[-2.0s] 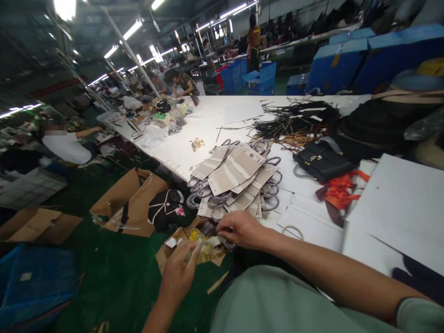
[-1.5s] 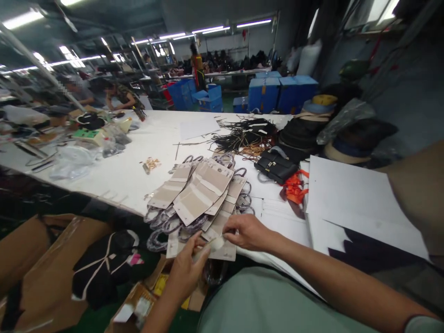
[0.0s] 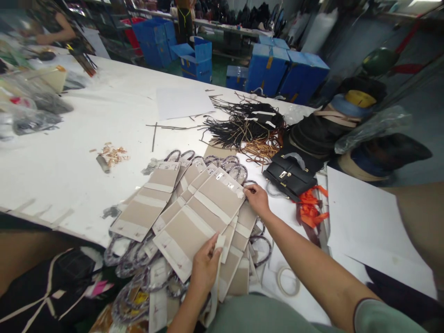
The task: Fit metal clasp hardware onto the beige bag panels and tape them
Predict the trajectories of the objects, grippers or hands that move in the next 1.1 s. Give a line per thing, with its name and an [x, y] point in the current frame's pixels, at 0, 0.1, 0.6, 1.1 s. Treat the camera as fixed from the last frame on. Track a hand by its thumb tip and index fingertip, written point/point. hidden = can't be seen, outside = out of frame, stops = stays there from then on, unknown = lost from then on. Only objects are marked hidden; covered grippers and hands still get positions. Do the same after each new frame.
strip of cream tape: [219, 259] [218, 283] [221, 289] [240, 243]
left hand: [221, 248]/[218, 233] [223, 248]/[212, 229] [225, 246]/[229, 243] [222, 244]/[221, 238]
right hand: [245, 189]/[245, 189] [247, 190]/[247, 187] [230, 240]/[226, 238] [237, 229]/[239, 231]

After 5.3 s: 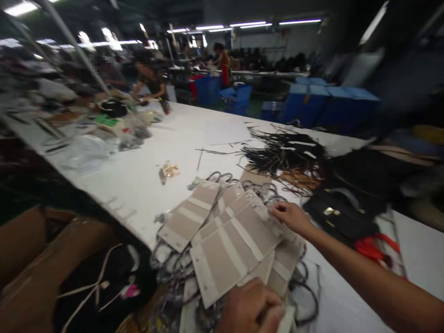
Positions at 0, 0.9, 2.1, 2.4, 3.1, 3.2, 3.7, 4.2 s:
strip of cream tape: [287, 318] hidden [275, 298] [246, 275] [231, 253] [229, 253] [231, 262] [225, 278]
beige bag panel with handles: [190, 215] [190, 215] [190, 215] [190, 215] [193, 215] [193, 215] [182, 230] [182, 229]
right hand: [273, 212]/[277, 219] [267, 200]/[264, 199] [283, 262]/[284, 265] [239, 200]/[240, 204] [217, 186]/[221, 182] [217, 186]/[219, 185] [216, 210]/[219, 208] [225, 237]/[223, 238]

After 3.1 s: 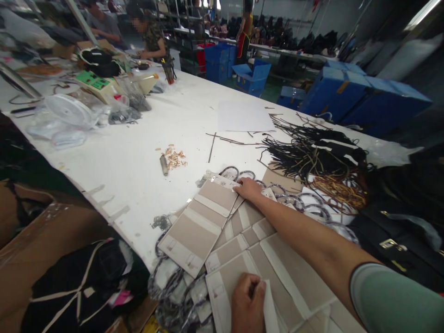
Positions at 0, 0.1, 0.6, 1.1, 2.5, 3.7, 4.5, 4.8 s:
strip of cream tape: [269, 306] [269, 308] outside outside outside outside outside outside
beige bag panel with handles: [201, 223] [201, 223] [188, 250] [187, 244] stops
left hand: [262, 282]/[263, 291] [264, 285]/[264, 292] [279, 306]/[262, 280] [270, 304]/[270, 305] [248, 297]/[249, 314] [243, 285]/[247, 293] [249, 291]/[251, 296] [248, 290]/[250, 295]
right hand: [235, 188]/[239, 182] [236, 188]/[238, 186] [243, 230]/[246, 227] [274, 297]/[269, 295] [236, 246]/[235, 244] [234, 240]/[235, 243] [219, 211]/[212, 207] [218, 204]/[219, 203]

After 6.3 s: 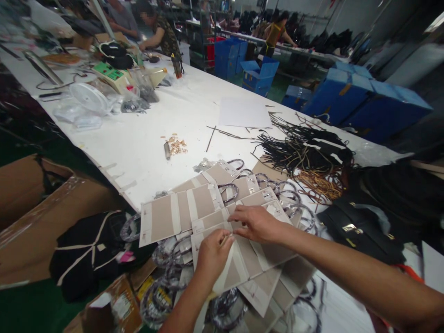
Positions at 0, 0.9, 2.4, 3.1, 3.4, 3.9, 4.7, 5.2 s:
strip of cream tape: [223, 275] [232, 252] [230, 256] [237, 246] [234, 244] [230, 247] [235, 244] [238, 243]
right hand: [236, 230]/[230, 224] [233, 173]/[234, 175] [235, 224]/[238, 225] [227, 169]/[228, 169] [227, 168]/[230, 169] [227, 214]/[226, 213] [231, 194]/[231, 196] [220, 164]/[220, 164]

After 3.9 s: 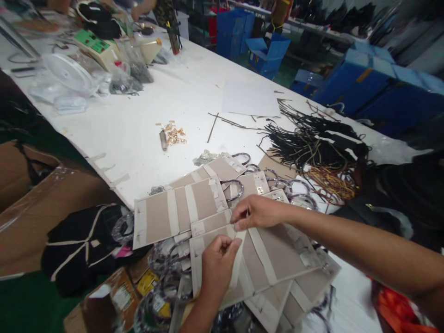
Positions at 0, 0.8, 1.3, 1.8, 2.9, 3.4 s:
strip of cream tape: [237, 261] [243, 258] [245, 253] [246, 250] outside outside
beige bag panel with handles: [253, 259] [253, 259] [253, 259] [253, 259] [235, 250] [223, 268]
left hand: [238, 240]/[234, 252] [244, 244]/[247, 251] unknown
right hand: [235, 222]/[233, 220] [238, 195]/[238, 198] [222, 156]/[222, 157] [235, 148]/[233, 146] [335, 298]/[326, 275] outside

